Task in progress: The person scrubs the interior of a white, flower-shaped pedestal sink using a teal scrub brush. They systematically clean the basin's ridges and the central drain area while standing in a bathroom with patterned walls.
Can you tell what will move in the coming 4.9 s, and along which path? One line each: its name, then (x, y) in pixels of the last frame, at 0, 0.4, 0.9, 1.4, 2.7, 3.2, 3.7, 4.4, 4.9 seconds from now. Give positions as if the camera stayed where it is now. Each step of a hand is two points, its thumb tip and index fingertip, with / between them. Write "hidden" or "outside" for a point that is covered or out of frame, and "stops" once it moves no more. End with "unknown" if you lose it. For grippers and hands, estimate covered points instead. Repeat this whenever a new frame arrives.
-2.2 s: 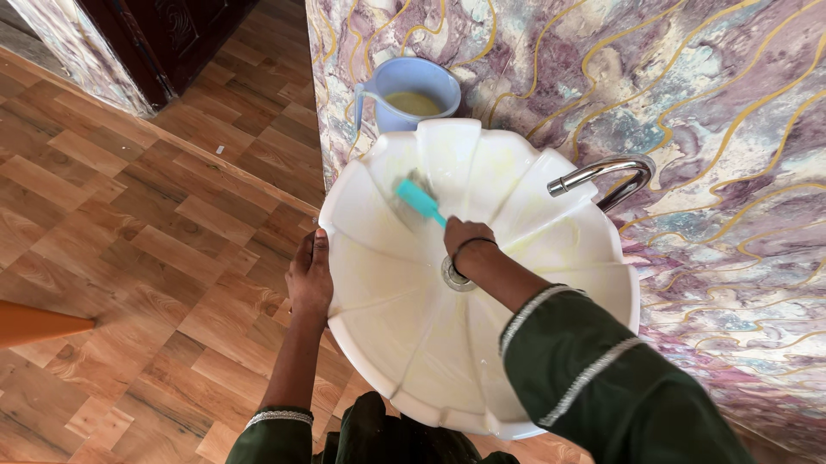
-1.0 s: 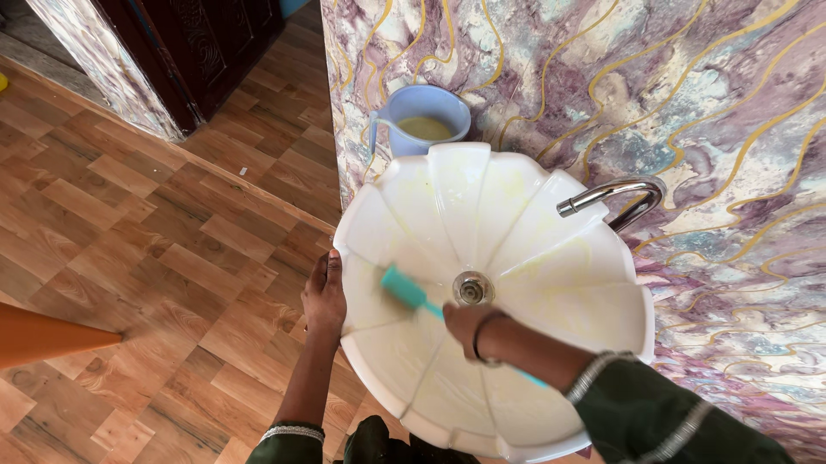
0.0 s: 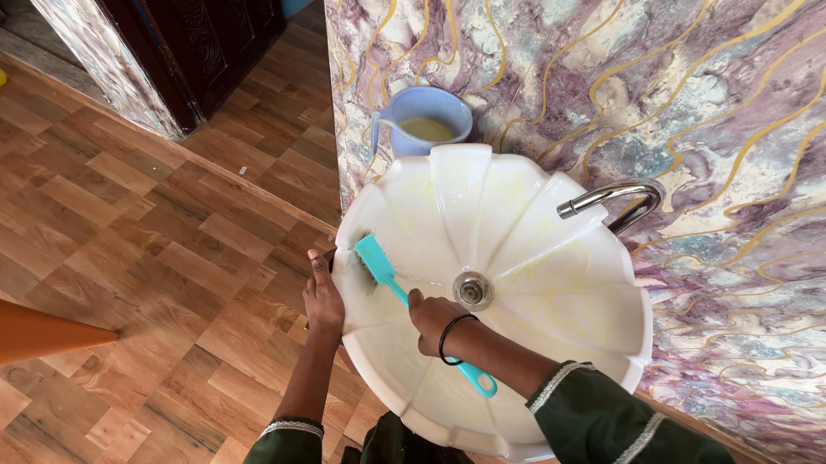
teal scrub brush: (400, 294) (400, 291) (402, 304) (408, 335) (425, 334) (434, 373) (462, 416) (411, 303) (451, 322)
right hand: (430, 327)/(424, 292) (430, 334)/(426, 300) (439, 341)/(430, 310) (458, 375)/(437, 333) (457, 355)/(454, 347) (477, 397)/(475, 390) (542, 456)/(512, 427) (450, 343)/(442, 324) (479, 348)/(480, 339)

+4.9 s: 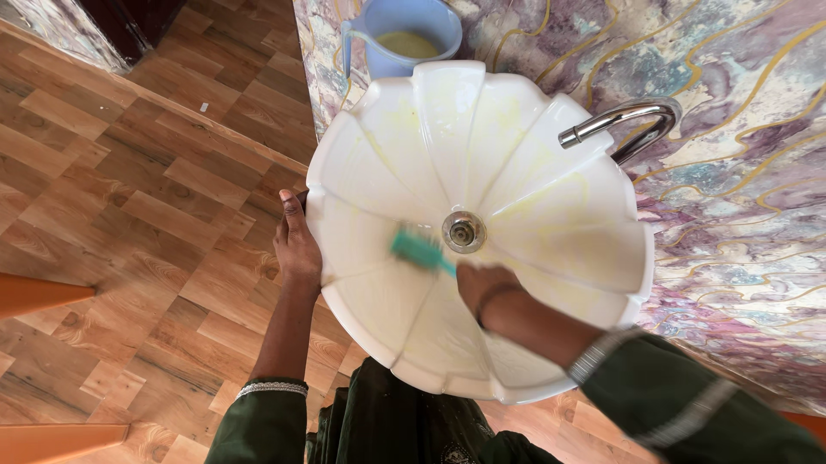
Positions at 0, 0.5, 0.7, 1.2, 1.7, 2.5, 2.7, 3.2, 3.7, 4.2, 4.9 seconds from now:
teal scrub brush: (444, 266) (473, 296) (437, 195) (441, 179) (417, 170) (454, 208) (430, 158) (432, 177) (437, 178) (418, 196) (421, 215)
right hand: (474, 291)/(475, 282) (507, 315)/(506, 313) (456, 220)/(459, 215) (457, 210)/(462, 204) (438, 198)/(438, 192) (470, 231)/(475, 225) (447, 182)/(450, 178) (449, 214)/(452, 200) (453, 218)/(457, 202) (443, 236)/(442, 216) (445, 266)/(442, 237)

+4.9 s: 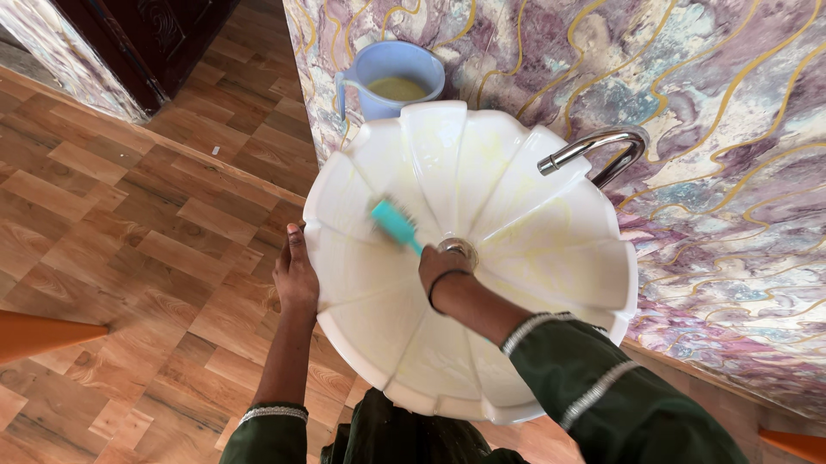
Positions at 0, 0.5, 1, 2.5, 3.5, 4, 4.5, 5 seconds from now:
teal scrub brush: (414, 244) (409, 250) (442, 248) (442, 204) (439, 263) (470, 267) (479, 275) (447, 272)
left hand: (289, 224)/(303, 224) (286, 222)/(304, 224) (296, 220)/(300, 223) (426, 254)/(431, 218) (419, 302)/(426, 262) (444, 312)/(458, 271) (449, 329)/(463, 285) (425, 317)/(438, 278)
right hand: (439, 291)/(435, 264) (436, 295)/(433, 267) (472, 288)/(468, 252) (565, 246)/(589, 220) (560, 247)/(586, 218) (559, 247)/(584, 218) (569, 239)/(594, 212) (576, 236)/(593, 213)

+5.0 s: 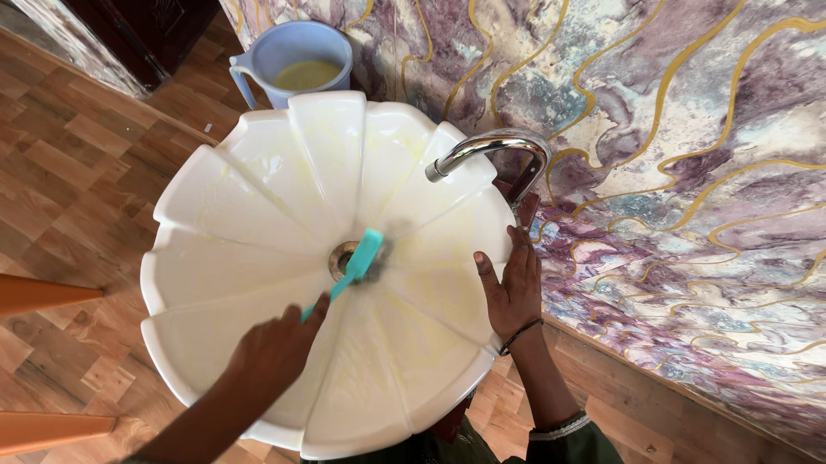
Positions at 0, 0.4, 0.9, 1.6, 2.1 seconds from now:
teal scrub brush: (339, 286) (344, 304) (349, 317) (338, 283) (338, 280)
left hand: (303, 335)/(327, 292) (295, 363)/(327, 308) (299, 378)/(326, 328) (307, 335)/(328, 292) (311, 333)/(318, 319)

